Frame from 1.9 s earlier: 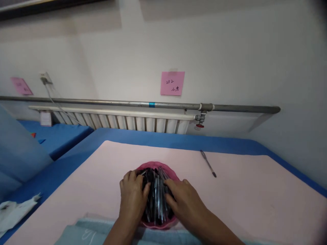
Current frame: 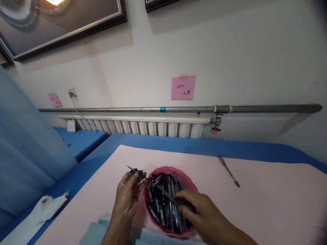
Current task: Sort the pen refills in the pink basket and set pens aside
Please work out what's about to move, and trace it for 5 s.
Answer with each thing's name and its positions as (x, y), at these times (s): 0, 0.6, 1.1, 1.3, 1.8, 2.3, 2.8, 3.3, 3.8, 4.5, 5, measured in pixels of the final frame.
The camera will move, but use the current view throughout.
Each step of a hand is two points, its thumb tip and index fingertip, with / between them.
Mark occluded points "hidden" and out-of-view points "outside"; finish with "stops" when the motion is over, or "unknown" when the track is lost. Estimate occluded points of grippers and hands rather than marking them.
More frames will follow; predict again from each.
clear pen with black grip: (167, 195) (166, 196) (167, 195) (168, 188) (153, 177) (154, 181) stops
left hand: (138, 173)/(136, 171) (139, 173)/(137, 171) (149, 175)/(145, 175) (165, 187)/(165, 181) (162, 182)/(162, 178) (160, 182)/(160, 181) (159, 181)/(160, 183) (160, 181)/(160, 183) (161, 182)/(160, 184) (162, 182)/(161, 185) (162, 183)/(162, 187)
right hand: (183, 205)/(174, 205) (183, 206)/(174, 207) (182, 205)/(173, 202) (181, 202)/(174, 198) (192, 184)/(188, 187) (195, 208)/(190, 209) (188, 221)/(189, 224) (190, 217)/(189, 221) (198, 219)/(193, 225) (199, 217)/(194, 221) (199, 219)/(191, 213)

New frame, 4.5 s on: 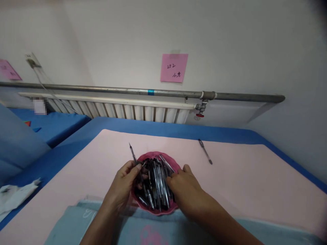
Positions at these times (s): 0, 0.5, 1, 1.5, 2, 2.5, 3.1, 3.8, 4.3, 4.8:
clear pen with black grip: (136, 163) (137, 164) (136, 163) (140, 165) (140, 166) (139, 166) (140, 166) (132, 161) (132, 161) (129, 159)
left hand: (145, 163)/(144, 166) (145, 164)/(145, 168) (144, 163)/(143, 161) (149, 165)/(146, 161) (150, 166)/(149, 162) (149, 166)/(147, 163) (150, 167)/(149, 166) (140, 163)/(141, 165) (139, 162)/(140, 165) (137, 161)/(139, 163)
right hand: (177, 190)/(173, 193) (177, 192)/(170, 188) (165, 176)/(160, 174) (160, 175)/(158, 175) (158, 176)/(158, 174) (159, 176)/(158, 180) (157, 180)/(158, 184) (155, 192)/(150, 190) (153, 187)/(150, 188) (163, 165)/(157, 165)

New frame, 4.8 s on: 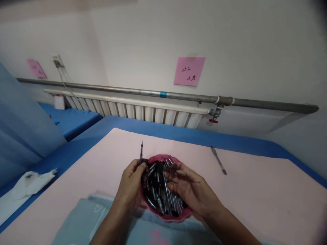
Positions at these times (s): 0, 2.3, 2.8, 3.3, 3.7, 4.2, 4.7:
clear pen with black grip: (141, 160) (164, 172) (163, 175) (163, 175) (166, 173) (165, 176) (154, 164)
right hand: (175, 169)/(169, 169) (171, 159)/(173, 159) (166, 165)/(169, 166) (164, 165)/(169, 169) (175, 155)/(171, 159) (174, 156)/(169, 160) (165, 166)/(162, 164)

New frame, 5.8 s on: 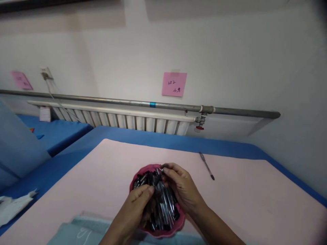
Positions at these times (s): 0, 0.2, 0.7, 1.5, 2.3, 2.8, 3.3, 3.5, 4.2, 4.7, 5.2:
clear pen with black grip: (153, 185) (153, 184) (152, 185) (145, 179) (152, 182) (152, 183) (134, 171) (136, 172) stops
left hand: (155, 183)/(151, 199) (155, 183)/(151, 198) (157, 184)/(152, 200) (147, 176)/(143, 191) (154, 183)/(152, 196) (152, 187)/(155, 191) (136, 172)/(135, 183) (138, 172)/(136, 184) stops
right hand: (163, 168)/(163, 168) (160, 171)/(160, 173) (159, 171)/(162, 176) (165, 164)/(156, 167) (158, 174)/(157, 174) (158, 174)/(159, 177) (152, 192)/(145, 186) (148, 197)/(144, 186) (147, 193)/(145, 191) (149, 189)/(147, 191) (150, 184)/(147, 187)

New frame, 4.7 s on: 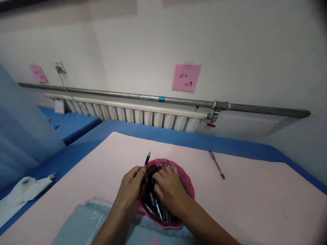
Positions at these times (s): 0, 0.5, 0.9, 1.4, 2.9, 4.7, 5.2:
clear pen with black grip: (146, 165) (146, 165) (146, 165) (147, 165) (159, 173) (230, 158) (221, 166)
left hand: (149, 166)/(145, 177) (148, 167)/(146, 178) (149, 167)/(147, 177) (150, 166)/(147, 177) (157, 177)/(154, 188) unknown
right hand: (157, 182)/(155, 184) (158, 178)/(155, 180) (155, 185)/(152, 181) (157, 184)/(150, 178) (174, 166)/(163, 160) (226, 157)/(223, 154) (230, 164)/(223, 159)

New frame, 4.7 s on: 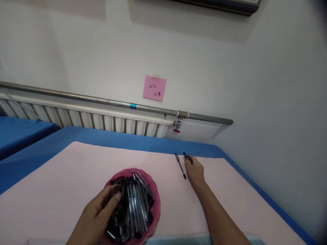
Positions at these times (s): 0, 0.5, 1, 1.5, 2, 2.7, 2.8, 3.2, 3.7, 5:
clear pen with black grip: (189, 159) (182, 167) stops
clear pen barrel: hidden hidden hidden hidden (145, 175) (145, 172) (144, 171) (159, 165) (158, 166) (122, 200)
thin black pen refill: hidden hidden hidden hidden hidden hidden (126, 181) (134, 200) (129, 197) (97, 174)
right hand: (186, 158)/(185, 156) (189, 164)/(184, 160) (153, 179)/(150, 180) (147, 187)/(145, 186) (149, 182)/(148, 185) (149, 180)/(147, 182) (148, 178)/(146, 179) (156, 168)/(157, 169) (154, 175)/(154, 178) (136, 215)/(131, 220)

